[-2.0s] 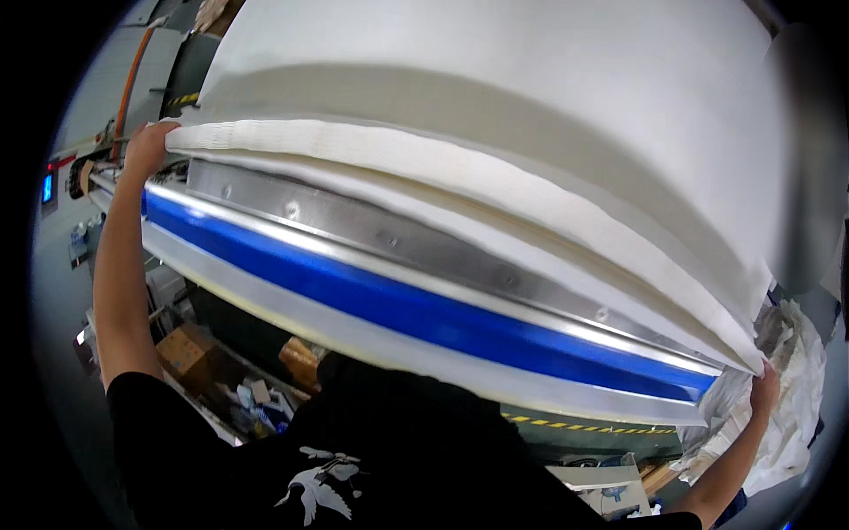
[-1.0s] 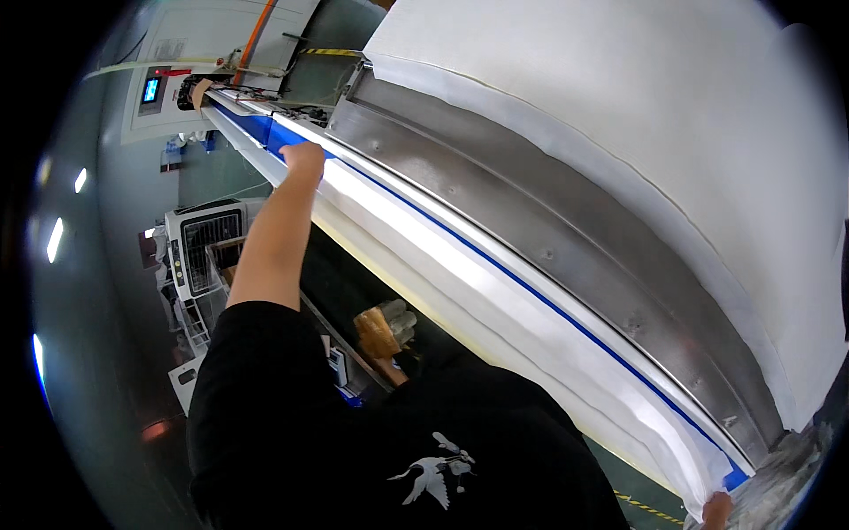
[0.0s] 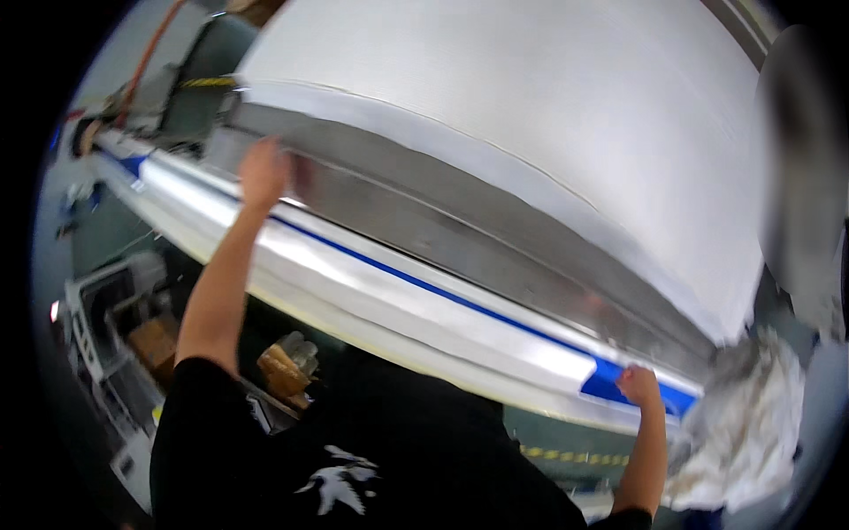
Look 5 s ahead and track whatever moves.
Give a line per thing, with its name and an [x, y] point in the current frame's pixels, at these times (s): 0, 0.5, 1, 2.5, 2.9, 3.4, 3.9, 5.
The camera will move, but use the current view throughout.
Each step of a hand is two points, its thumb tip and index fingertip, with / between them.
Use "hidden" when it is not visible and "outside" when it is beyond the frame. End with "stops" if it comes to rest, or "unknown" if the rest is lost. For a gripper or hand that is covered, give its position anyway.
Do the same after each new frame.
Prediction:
folded white fabric bundle: hidden hidden [364, 103] [347, 107] [440, 147] [538, 221] [547, 218] [445, 332]
left hand: [283, 154]/[278, 137] [305, 138]/[300, 121] [311, 137]/[304, 117] [271, 103]/[272, 89] [256, 104]/[277, 78] [239, 91]/[246, 85] [247, 89]/[257, 86] [210, 221]/[211, 218]
right hand: [619, 381]/[625, 383] [383, 124]/[393, 126] [304, 51]/[314, 52] [303, 72]/[317, 70] [613, 217]/[616, 232] [722, 326]/[719, 335] [722, 367]/[724, 354] [675, 436]/[676, 437]

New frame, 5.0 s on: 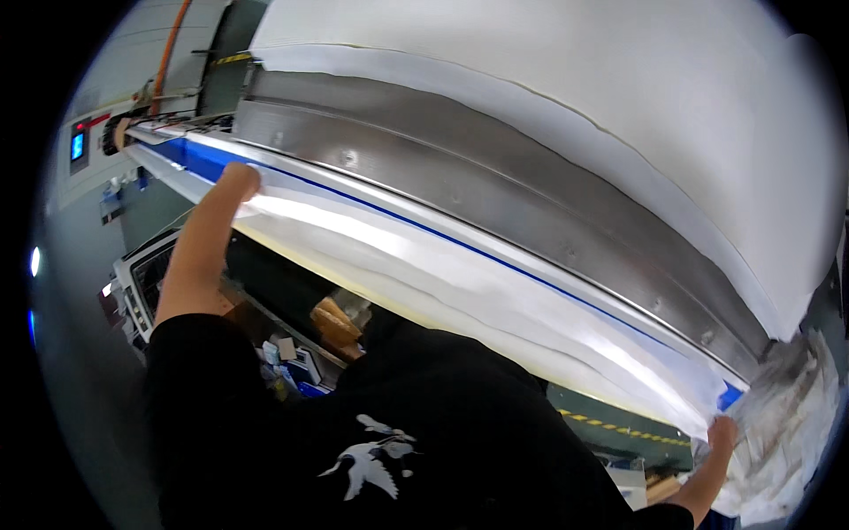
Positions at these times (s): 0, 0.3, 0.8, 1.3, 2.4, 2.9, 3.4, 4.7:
folded white fabric bundle: [484, 291] [456, 268] [512, 289] [490, 284] [490, 284] [490, 284] [490, 284] hidden
folded white fabric bundle: hidden hidden hidden hidden [319, 57] [319, 57] [317, 45] [569, 137]
left hand: [244, 193]/[246, 190] [226, 157]/[225, 155] [489, 223]/[504, 218] [506, 211]/[517, 201] [340, 102]/[327, 83] [303, 74]/[288, 55] [291, 56]/[284, 37] [272, 60]/[285, 52]
right hand: [714, 425]/[715, 425] [708, 422]/[708, 422] [695, 417]/[703, 412] [690, 384]/[702, 375] [307, 22]/[319, 17] [314, 15]/[325, 12] [315, 12]/[329, 9] [760, 273]/[749, 292]

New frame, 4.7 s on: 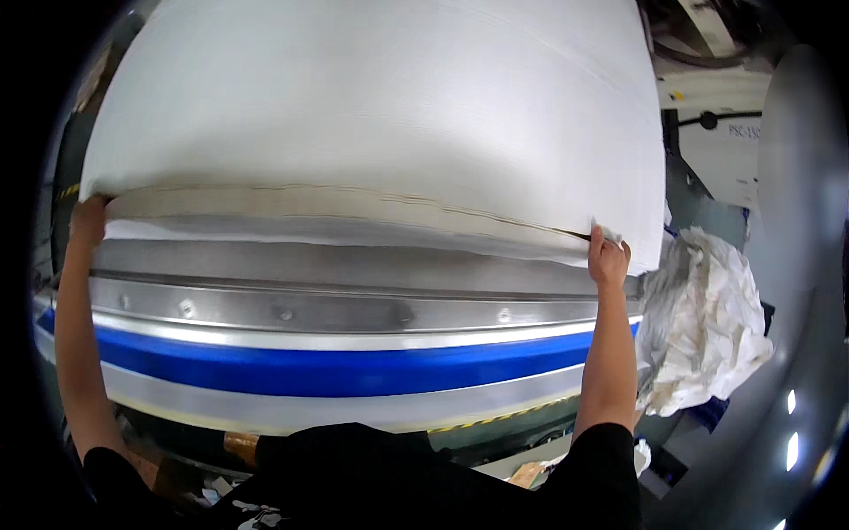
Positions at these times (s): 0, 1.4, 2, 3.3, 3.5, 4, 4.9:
folded white fabric bundle: [358, 215] [339, 364] [330, 365] [300, 359] stops
folded white fabric bundle: hidden hidden hidden hidden hidden [187, 209] [152, 203]
left hand: [96, 215]/[105, 201] [91, 360]/[95, 346] [120, 359]/[119, 354] [158, 277]/[149, 260] [146, 240]/[138, 228] [153, 250]/[139, 236] [106, 211]/[90, 191]
right hand: [597, 230]/[594, 247] [653, 345]/[648, 335] [629, 358]/[630, 360] [568, 349]/[575, 341] [520, 321]/[526, 319] [138, 188]/[149, 180] [115, 160]/[124, 155]

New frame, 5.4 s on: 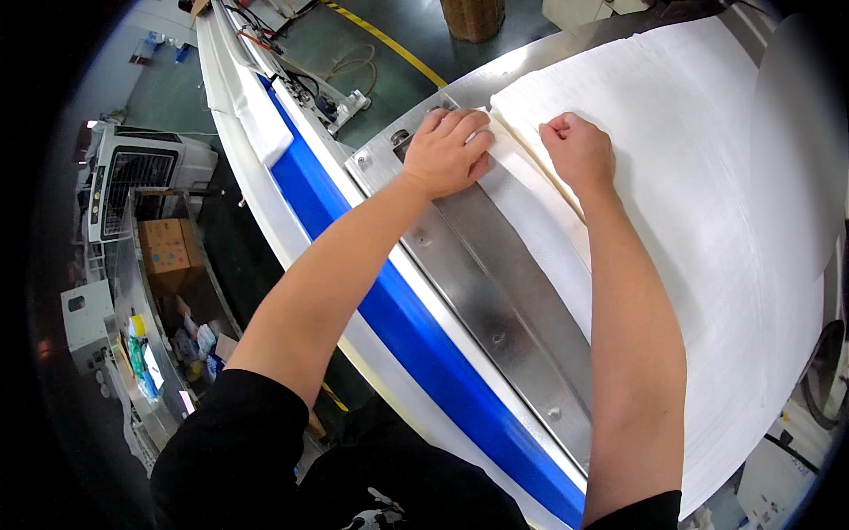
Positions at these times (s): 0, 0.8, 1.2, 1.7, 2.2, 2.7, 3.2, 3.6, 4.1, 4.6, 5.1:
folded white fabric bundle: [573, 238] [635, 393] [638, 420] [650, 430] [546, 471] [507, 452] [518, 459] [496, 431] [496, 422] [488, 418] [471, 421]
left hand: [481, 154]/[493, 136] [451, 118]/[470, 122] [408, 84]/[418, 82] [443, 104]/[459, 104] [298, 191]/[316, 188] [317, 236]/[315, 228] [343, 192]/[346, 173] [415, 251]/[418, 233] [477, 334]/[485, 323] [546, 478]/[554, 475] [532, 493]/[550, 485]
right hand: [546, 127]/[551, 133] [678, 478]/[664, 484] [668, 511]/[667, 509] outside/[676, 522] outside outside outside outside [595, 527]/[603, 523] [573, 507]/[581, 506] [535, 497]/[545, 492]

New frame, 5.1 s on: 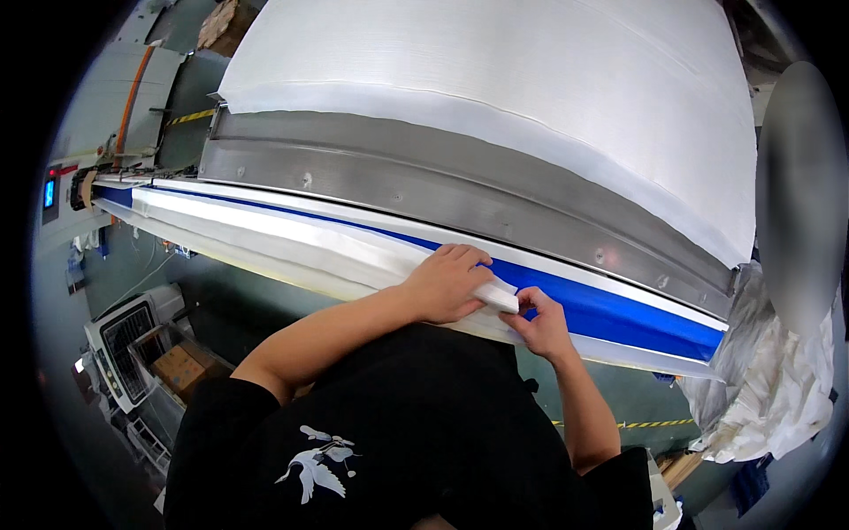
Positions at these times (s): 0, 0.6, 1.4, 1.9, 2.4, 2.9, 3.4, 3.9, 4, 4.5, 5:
folded white fabric bundle: [312, 241] [288, 246] [272, 242] [216, 228] [169, 213] [169, 213] [169, 213] hidden hidden hidden hidden
folded white fabric bundle: hidden hidden hidden hidden hidden [235, 93] [235, 93] [251, 86] [253, 85] [307, 87] [450, 127]
left hand: [479, 303]/[489, 280] [448, 303]/[455, 296] [442, 296]/[454, 280] [343, 214]/[338, 202] [294, 135]/[283, 123] [288, 136]/[278, 122] [252, 108]/[238, 91] [248, 101]/[241, 85] [247, 100]/[240, 84] [243, 121]/[241, 105] [231, 113]/[240, 107]
right hand: [506, 314]/[517, 304] [496, 236]/[469, 237] [443, 229]/[403, 260] [498, 251]/[477, 267] [384, 149]/[394, 152] [263, 70]/[273, 67] [268, 66]/[276, 64] [270, 63]/[280, 60] [270, 63]/[279, 60] [285, 92]/[301, 86] [669, 193]/[667, 213]

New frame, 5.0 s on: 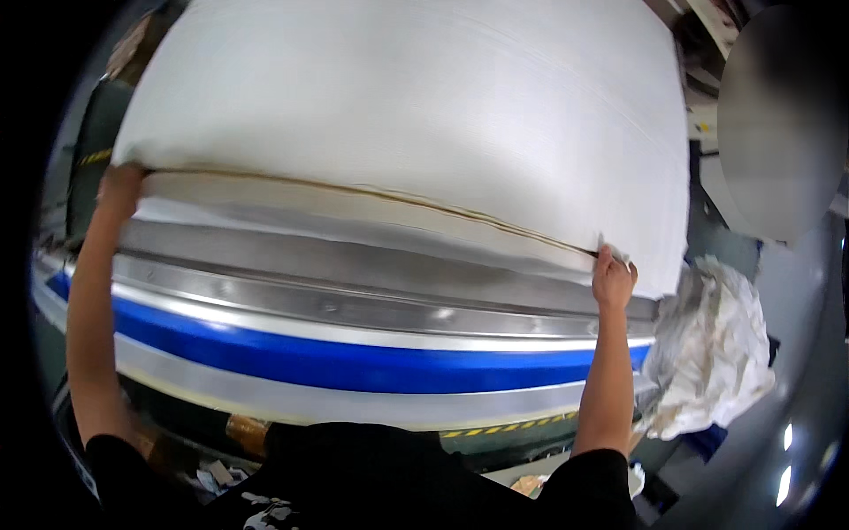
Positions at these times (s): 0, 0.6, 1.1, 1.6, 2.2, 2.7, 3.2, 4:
folded white fabric bundle: [378, 215] [442, 245] [410, 223] [382, 372] [358, 357] [342, 347] [275, 339] [197, 329]
left hand: [128, 188]/[136, 178] [109, 187]/[112, 186] [78, 208]/[87, 197] [125, 332]/[128, 328] [111, 279]/[112, 269] [144, 276]/[142, 265] [216, 274]/[215, 258] [352, 388]/[352, 380]
right hand: [602, 250]/[597, 263] [650, 293]/[651, 286] [693, 318]/[691, 307] [644, 377]/[642, 373] [631, 387]/[632, 381] [599, 372]/[601, 363] [482, 371]/[490, 362] [387, 393]/[394, 375]

